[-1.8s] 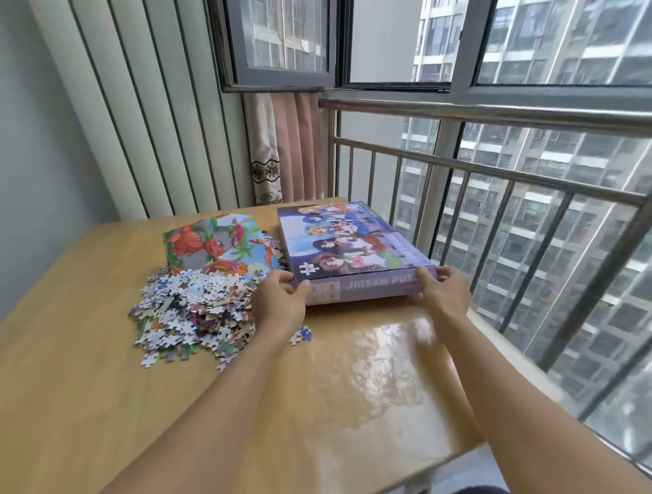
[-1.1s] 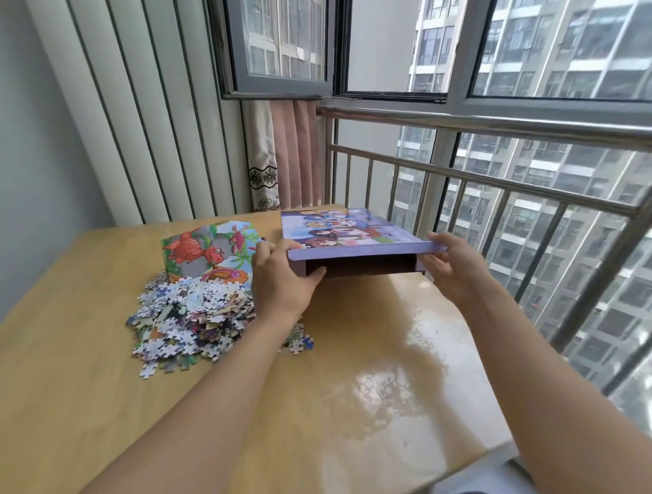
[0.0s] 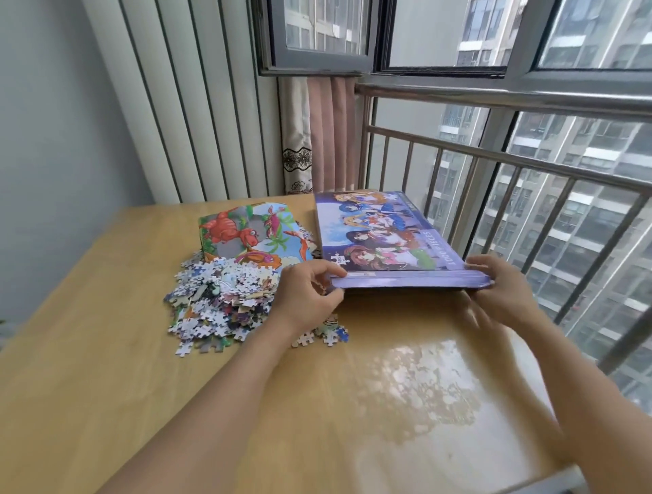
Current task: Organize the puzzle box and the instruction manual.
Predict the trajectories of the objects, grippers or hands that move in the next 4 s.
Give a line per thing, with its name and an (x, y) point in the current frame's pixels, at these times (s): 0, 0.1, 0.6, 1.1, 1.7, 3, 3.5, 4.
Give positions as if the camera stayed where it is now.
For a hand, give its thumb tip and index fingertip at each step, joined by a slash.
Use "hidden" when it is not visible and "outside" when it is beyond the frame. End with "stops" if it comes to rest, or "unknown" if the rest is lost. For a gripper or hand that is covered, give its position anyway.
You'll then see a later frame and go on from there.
dinosaur picture instruction sheets: (253, 236) (253, 236) (243, 236) (235, 213) (215, 143) (257, 323) (233, 299) (332, 299)
left hand: (339, 291)/(348, 273) (325, 296)/(338, 272) (204, 267)/(182, 250) (187, 247)/(181, 236) (162, 183)/(179, 187) (215, 283)/(208, 270) (192, 270)/(194, 253) (277, 269)/(282, 277)
right hand: (474, 296)/(468, 266) (482, 284)/(467, 245) (255, 229)/(278, 222) (276, 188)/(274, 186) (270, 94)/(266, 98) (285, 291)/(298, 299) (273, 281)/(272, 282) (378, 263)/(371, 260)

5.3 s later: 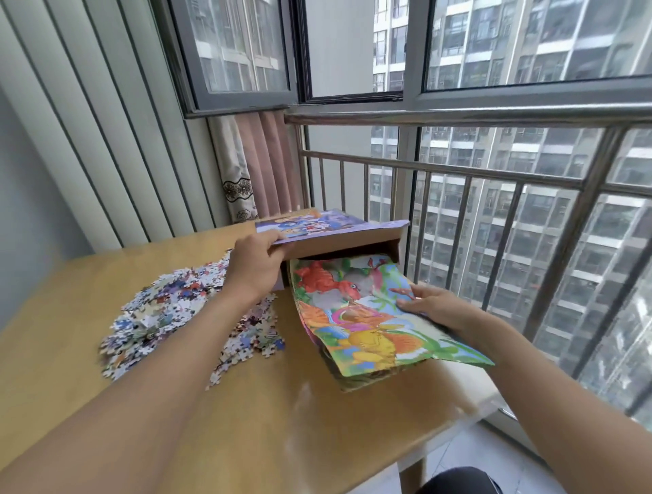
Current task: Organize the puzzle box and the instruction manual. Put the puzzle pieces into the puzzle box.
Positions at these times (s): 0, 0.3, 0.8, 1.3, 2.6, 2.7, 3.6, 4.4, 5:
purple jigsaw puzzle box: (328, 236) (327, 239) (327, 240) (313, 236) (322, 262) stops
dinosaur picture instruction sheets: (367, 314) (365, 307) (350, 276) (320, 259) hidden hidden hidden hidden hidden
handful of puzzle pieces: hidden hidden hidden hidden hidden hidden (191, 314) (208, 310) (222, 296)
left hand: (288, 242)/(289, 244) (292, 247)/(292, 252) (288, 246)/(289, 248) (281, 243)/(284, 240) (148, 336)/(116, 321) (145, 336)/(126, 321) (179, 332)/(154, 296) (178, 331)/(167, 308) (177, 323)/(176, 312)
right hand: (395, 305)/(386, 296) (401, 302)/(396, 299) (389, 257)/(379, 253) (355, 256)/(357, 248) (199, 346)/(230, 292) (192, 352)/(226, 304) (167, 314)/(206, 305) (202, 313)/(227, 302) (204, 301)/(224, 282)

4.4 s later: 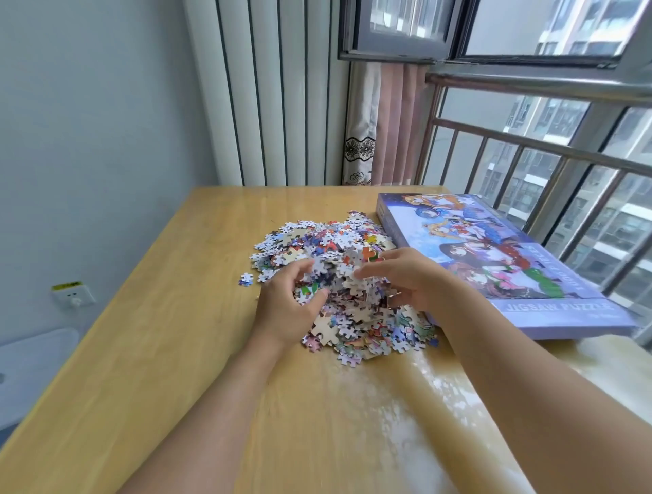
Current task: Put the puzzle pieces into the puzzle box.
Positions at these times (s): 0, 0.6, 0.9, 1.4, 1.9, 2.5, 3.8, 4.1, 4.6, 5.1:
purple jigsaw puzzle box: (483, 255) (483, 255) (483, 255) (483, 255) (503, 234) (518, 215) (473, 235) (483, 252) stops
handful of puzzle pieces: (351, 275) (375, 265) (396, 278) (487, 362) (544, 294) (499, 239) hidden hidden hidden hidden
left hand: (325, 290)/(316, 262) (329, 282)/(329, 270) (340, 292)/(341, 277) (428, 319)/(449, 280) (484, 235)/(464, 257) (488, 185)/(481, 197) (459, 274)/(435, 302) (391, 292)/(386, 267) (350, 346)/(330, 295) (335, 330)/(338, 301)
right hand: (351, 277)/(367, 270) (360, 265)/(375, 249) (382, 265)/(382, 266) (494, 355)/(477, 344) (545, 286)/(543, 288) (542, 235)/(532, 218) (478, 293)/(472, 293) (402, 282)/(404, 280) (353, 366)/(364, 301) (349, 350)/(330, 281)

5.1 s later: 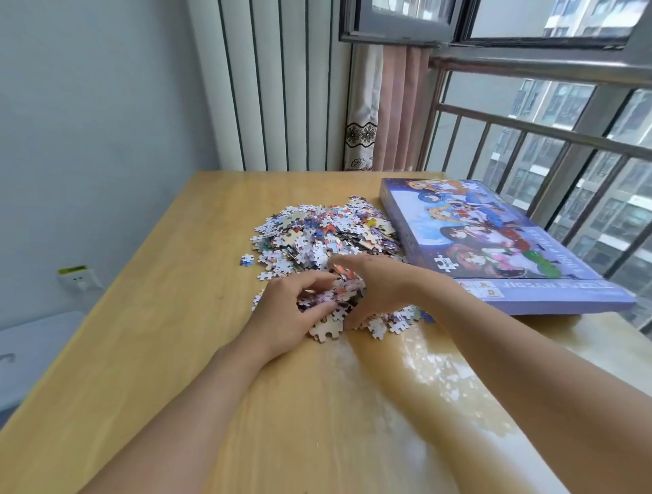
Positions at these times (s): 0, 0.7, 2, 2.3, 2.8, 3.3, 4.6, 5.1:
purple jigsaw puzzle box: (481, 236) (481, 236) (481, 236) (481, 236) (481, 236) (485, 229) (544, 163) (489, 209)
handful of puzzle pieces: (338, 289) (364, 288) (382, 274) (384, 276) (435, 281) (541, 329) hidden hidden
left hand: (333, 307)/(336, 279) (340, 304)/(333, 288) (339, 295)/(336, 278) (377, 299)/(359, 270) (375, 269)/(389, 248) (473, 258)/(469, 262) (500, 127)/(498, 141) (483, 226)/(454, 251)
right hand: (346, 326)/(328, 261) (371, 335)/(360, 258) (366, 274)/(380, 257) (367, 264)/(379, 261) (419, 278)/(422, 280) (529, 324)/(516, 320) (566, 198)/(549, 206) (499, 251)/(487, 258)

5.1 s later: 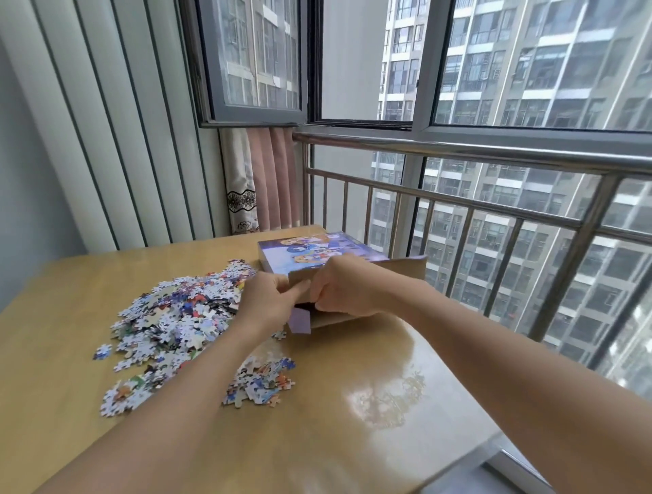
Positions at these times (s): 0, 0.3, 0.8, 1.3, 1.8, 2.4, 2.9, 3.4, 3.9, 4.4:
purple jigsaw puzzle box: (336, 257) (333, 281) (333, 281) (333, 281) (333, 281) (333, 281) (333, 281) (338, 287) (344, 263) (357, 239)
handful of puzzle pieces: hidden hidden hidden (188, 300) (188, 299) (210, 319) (247, 357) (339, 397) (367, 302) (340, 265)
left hand: (311, 277)/(297, 301) (280, 342)/(284, 332) (158, 345)/(126, 323) (160, 341)/(139, 316) (152, 343)/(137, 317) (197, 328)/(190, 309) (203, 336)/(215, 318) (304, 344)/(318, 315) (313, 267)/(311, 269) (306, 223)/(309, 224)
right hand: (321, 297)/(316, 304) (268, 287)/(261, 284) (176, 316)/(224, 265) (183, 321)/(186, 288) (201, 310)/(198, 306) (197, 311)/(193, 316) (229, 356)/(229, 353) (322, 401)/(317, 390) (355, 289)/(357, 289) (369, 219)/(348, 238)

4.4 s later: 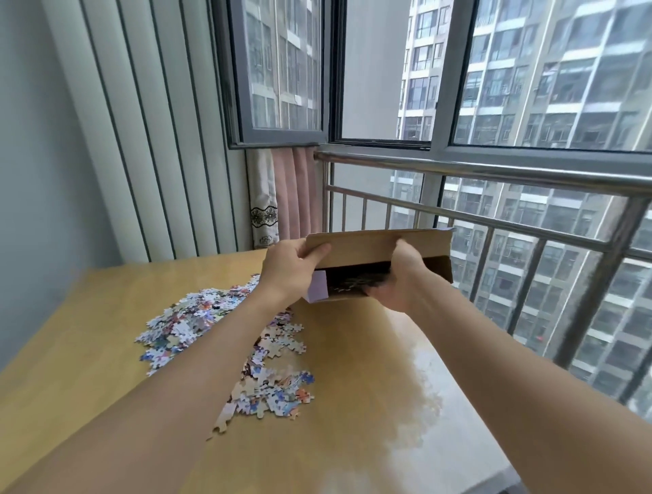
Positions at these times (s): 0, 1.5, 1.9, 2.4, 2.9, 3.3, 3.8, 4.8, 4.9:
purple jigsaw puzzle box: (375, 257) (363, 295) (363, 295) (363, 295) (363, 295) (363, 295) (363, 295) (351, 289) (356, 285)
handful of puzzle pieces: hidden hidden hidden (202, 325) (209, 319) (205, 319) (239, 316) (372, 348) (376, 358)
left hand: (328, 242)/(330, 243) (232, 333)/(227, 328) (180, 342)/(167, 333) (174, 345)/(175, 330) (175, 341)/(173, 327) (174, 339)/(173, 327) (169, 335)/(170, 323) (341, 332)/(331, 337) (334, 313)/(326, 312)
right hand: (387, 238)/(366, 256) (249, 322)/(265, 297) (203, 345)/(247, 307) (187, 358)/(220, 310) (216, 327)/(222, 311) (223, 313)/(219, 316) (231, 312)/(235, 311) (370, 342)/(366, 334) (372, 352)/(366, 345)

